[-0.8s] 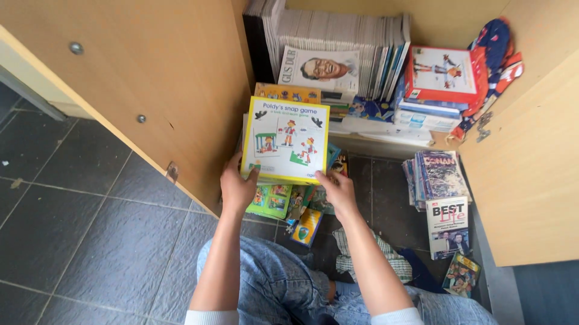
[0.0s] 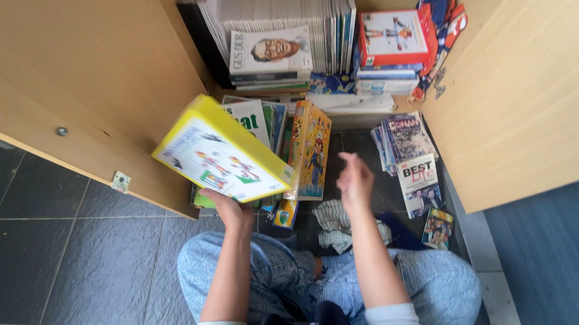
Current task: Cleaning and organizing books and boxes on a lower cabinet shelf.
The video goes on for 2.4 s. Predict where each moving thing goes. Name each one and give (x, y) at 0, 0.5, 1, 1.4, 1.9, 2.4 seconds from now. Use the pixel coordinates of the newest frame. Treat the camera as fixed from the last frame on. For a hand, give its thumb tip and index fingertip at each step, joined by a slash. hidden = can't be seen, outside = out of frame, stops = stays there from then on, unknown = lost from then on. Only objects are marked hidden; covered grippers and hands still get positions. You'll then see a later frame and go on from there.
yellow snap game box lid: (224, 152) (170, 193) (353, 181) (368, 189) (354, 202) hidden
orange Pokémon box: (308, 151) (308, 151) (308, 151) (308, 163) (322, 145) (356, 173)
left hand: (201, 188)/(218, 169) (221, 187)/(236, 184) (297, 186)/(305, 198) (297, 198)/(288, 194) (306, 194)/(295, 188) (323, 195)/(322, 196)
right hand: (334, 171)/(331, 161) (323, 176)/(329, 180) (414, 187)/(386, 178) (335, 209)/(347, 208) (363, 184)/(360, 186) (375, 194)/(377, 190)

